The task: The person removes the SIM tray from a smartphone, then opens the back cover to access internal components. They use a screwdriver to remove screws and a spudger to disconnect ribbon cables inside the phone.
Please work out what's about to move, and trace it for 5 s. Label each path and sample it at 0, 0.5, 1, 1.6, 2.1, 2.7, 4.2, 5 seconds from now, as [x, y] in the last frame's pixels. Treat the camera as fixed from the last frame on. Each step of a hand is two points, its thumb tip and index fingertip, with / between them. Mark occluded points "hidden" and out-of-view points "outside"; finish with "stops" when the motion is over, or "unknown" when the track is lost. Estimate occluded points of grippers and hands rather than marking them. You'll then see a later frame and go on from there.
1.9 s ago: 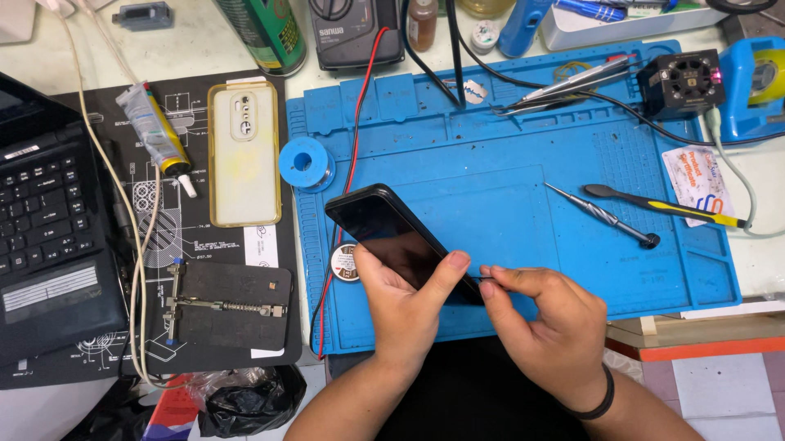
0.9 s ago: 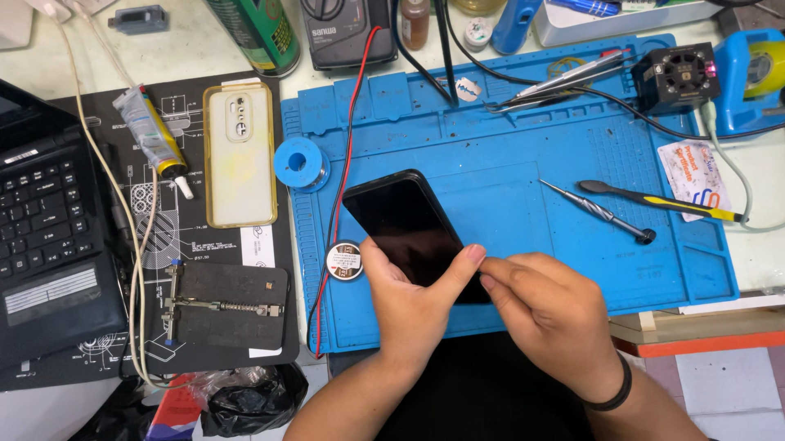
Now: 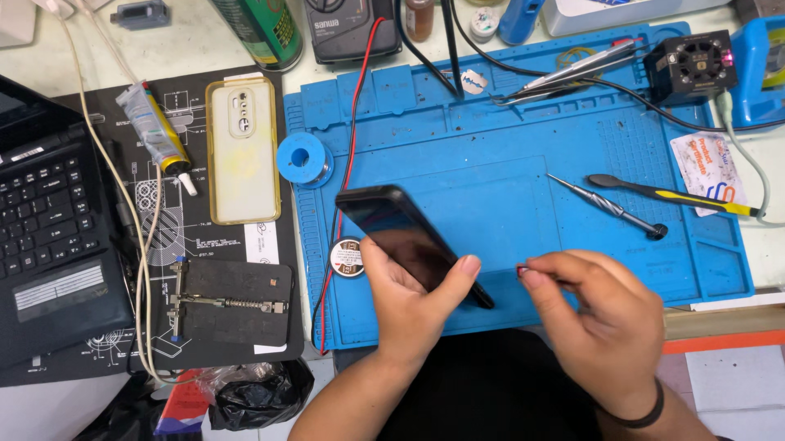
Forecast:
black smartphone: [411, 245] [336, 277] [336, 274] [349, 271] [356, 270] [364, 264] [442, 234] [440, 232]
small SIM tray: [522, 269] [541, 234] [537, 233] [542, 235] [542, 238] [546, 239] hidden hidden
left hand: [469, 266]/[412, 226] [359, 307]/[328, 224] [361, 293]/[326, 227] [367, 293]/[344, 220] [372, 290]/[349, 218] [375, 284]/[354, 216] [454, 260]/[418, 193] [449, 249]/[422, 197]
right hand: [529, 274]/[537, 260] [537, 245]/[544, 228] [532, 241]/[542, 225] [529, 241]/[543, 227] [527, 245]/[539, 222] [543, 235]/[551, 219] [530, 252]/[552, 168] [524, 251]/[545, 179]

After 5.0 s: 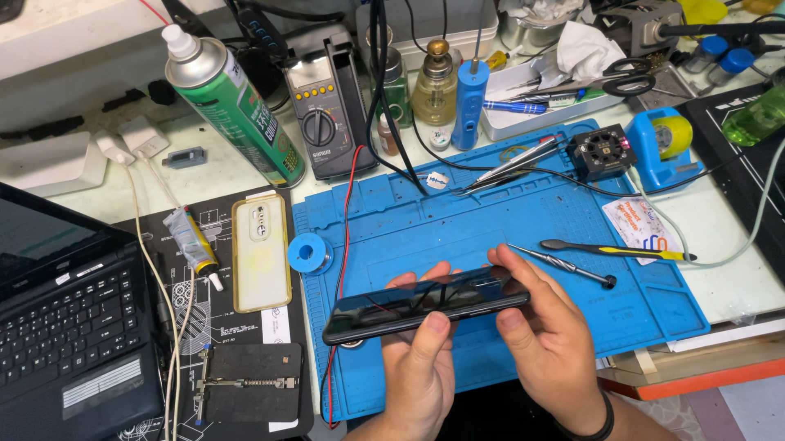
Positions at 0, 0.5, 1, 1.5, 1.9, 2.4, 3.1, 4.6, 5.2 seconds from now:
black smartphone: [427, 304] [369, 350] [393, 350] [407, 335] [409, 321] [414, 316] [434, 322] [490, 380] [472, 348]
black phone back cover: hidden [369, 350] [393, 350] [407, 332] [409, 317] hidden hidden hidden hidden
small SIM tray: hidden [525, 300] [522, 305] [514, 256] [508, 213] stops
left hand: [437, 318]/[411, 274] [428, 354]/[356, 304] [441, 360]/[381, 310] [438, 350]/[388, 297] [425, 331]/[396, 291] [430, 332]/[389, 269] [465, 361]/[416, 275] [498, 432]/[503, 329] [488, 377]/[461, 298]
right hand: [497, 313]/[507, 251] [566, 276]/[565, 258] [520, 314]/[518, 307] [505, 213]/[507, 207] [504, 320]/[474, 271] [498, 373]/[476, 322] [491, 375]/[474, 347] [517, 368]/[513, 330] [498, 339]/[497, 264]

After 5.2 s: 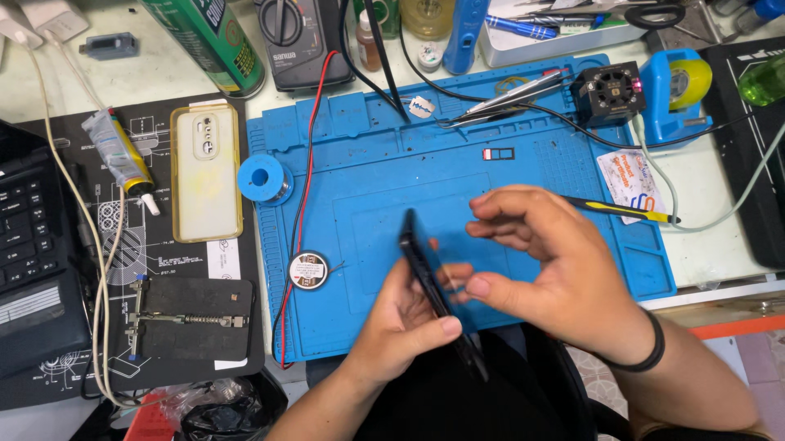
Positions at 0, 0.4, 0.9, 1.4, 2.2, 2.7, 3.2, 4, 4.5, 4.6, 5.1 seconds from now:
black smartphone: [442, 294] [418, 294] [436, 271] [432, 266] [430, 255] [432, 255] [431, 254] [439, 251] [429, 256] stops
black phone back cover: hidden [417, 294] [437, 271] [434, 267] [430, 256] [434, 257] [433, 253] [417, 243] [387, 267] [384, 270] [397, 270]
left hand: [456, 324]/[436, 243] [438, 335]/[386, 255] [461, 367]/[416, 283] [454, 351]/[394, 264] [432, 349]/[385, 248] [442, 350]/[404, 251] [468, 266]/[401, 207] [448, 280]/[406, 205] [385, 300]/[371, 237] [378, 303]/[369, 242] [391, 307]/[383, 248]
right hand: [473, 288]/[481, 208] [469, 311]/[456, 235] [462, 243]/[452, 193] [485, 271]/[473, 240] [490, 314]/[468, 264] [483, 306]/[470, 255] [481, 313]/[465, 259] [472, 298]/[461, 257] [491, 289]/[481, 257] [518, 271]/[517, 253] [569, 234]/[570, 218]

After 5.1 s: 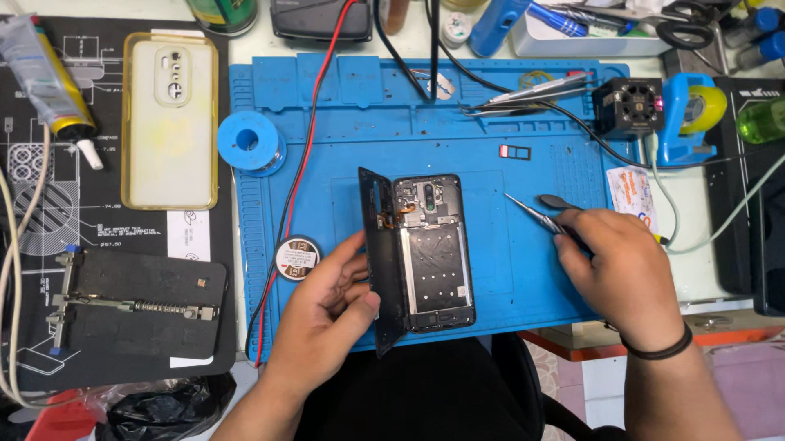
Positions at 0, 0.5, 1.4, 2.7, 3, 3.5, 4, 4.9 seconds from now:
black phone back cover: [383, 260] [395, 256] [394, 256] [377, 250] [356, 248] [370, 262] stops
silver precision screwdriver: [552, 225] [467, 183] hidden [512, 157] [516, 185] [463, 180] [449, 182] [498, 174]
left hand: [374, 299]/[369, 233] [388, 295]/[379, 231] [386, 296]/[373, 236] [381, 289]/[365, 235] [359, 292]/[337, 236] [373, 303]/[356, 249] [373, 302]/[356, 250] [375, 303]/[362, 248]
right hand: [557, 239]/[562, 223] [487, 191]/[480, 178] [423, 198]/[405, 162] [502, 174]/[509, 143] [514, 186]/[523, 170] [448, 185]/[458, 171] [437, 188]/[448, 175] [495, 184]/[503, 165]

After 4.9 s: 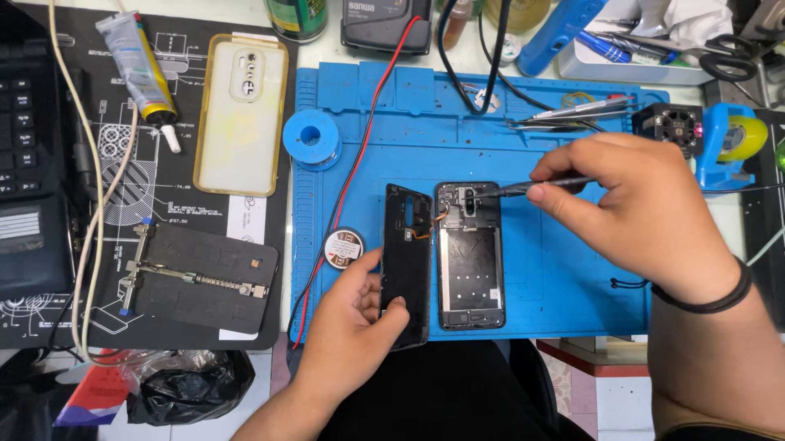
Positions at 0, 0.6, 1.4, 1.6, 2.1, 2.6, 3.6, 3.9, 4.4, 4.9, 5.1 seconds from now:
silver precision screwdriver: [540, 186] [551, 240] [558, 257] [555, 252] [554, 252] [557, 261] [483, 233] [446, 219] [476, 218] [529, 204] [537, 197]
left hand: [404, 303]/[395, 249] [396, 304]/[383, 249] [389, 300]/[356, 243] [391, 320]/[353, 257] [428, 280]/[423, 216] [421, 320]/[418, 286] [478, 362]/[464, 283] [471, 361]/[462, 282] [463, 357]/[457, 281] [448, 247]/[443, 216] [453, 221]/[450, 210]
right hand: [534, 196]/[543, 178] [559, 257]/[571, 240] [523, 234]/[529, 218] [541, 251]/[552, 228] [558, 262]/[571, 241] [562, 288]/[574, 269] [511, 227]/[523, 213] [512, 230]/[470, 210] [484, 240]/[482, 196] [540, 216]/[542, 193] [546, 208]/[550, 187]

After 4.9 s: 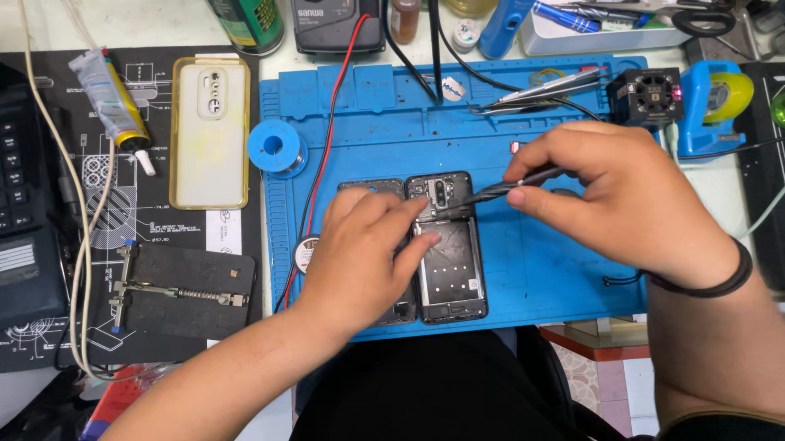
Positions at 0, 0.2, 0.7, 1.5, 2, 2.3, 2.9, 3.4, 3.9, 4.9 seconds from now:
silver precision screwdriver: [500, 190] [515, 182] [524, 161] [499, 163] [483, 155] [490, 149] [524, 144] [517, 146] [503, 146] [471, 148]
left hand: [430, 241]/[422, 210] [433, 214]/[429, 204] [425, 173]/[419, 171] [454, 243]/[445, 154] [452, 245]/[435, 161] [453, 244]/[431, 161] [449, 206]/[435, 163] [396, 164]/[391, 157] [448, 240]/[435, 131] [450, 247]/[419, 130]
right hand: [513, 201]/[512, 178] [525, 192]/[528, 170] [528, 170]/[536, 149] [495, 166]/[507, 155] [483, 156]/[458, 121] [489, 162]/[483, 116] [519, 155]/[527, 126] [511, 151]/[523, 129] [470, 161]/[474, 143] [468, 149]/[429, 121]

